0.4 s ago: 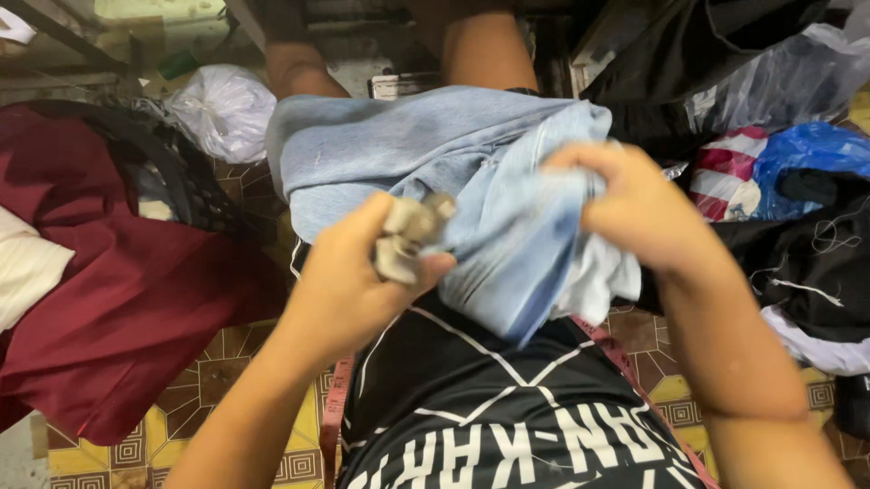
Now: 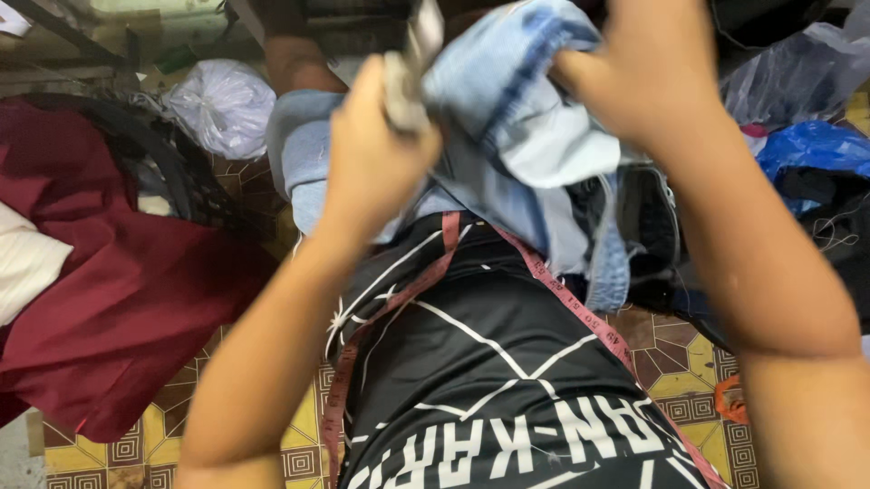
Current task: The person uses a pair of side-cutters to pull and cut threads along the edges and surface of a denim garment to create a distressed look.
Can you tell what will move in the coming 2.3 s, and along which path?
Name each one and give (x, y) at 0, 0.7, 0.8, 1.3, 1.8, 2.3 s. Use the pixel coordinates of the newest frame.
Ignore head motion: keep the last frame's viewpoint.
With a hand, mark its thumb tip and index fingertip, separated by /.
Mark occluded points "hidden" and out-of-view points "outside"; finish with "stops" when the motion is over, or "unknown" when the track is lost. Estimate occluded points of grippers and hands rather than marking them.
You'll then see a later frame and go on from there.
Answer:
light blue denim jeans: (483, 143) (477, 111) (479, 112) (474, 108) (452, 197) (435, 202)
cutters with cloth-wrapped handles: (411, 75) (328, 5) (316, 9) (292, 17) (326, 314) (257, 344)
left hand: (425, 129)/(415, 105) (364, 43)/(352, 19) (356, 51)/(341, 29) (328, 67)/(317, 40) (345, 298)/(337, 289) (323, 319)/(289, 320)

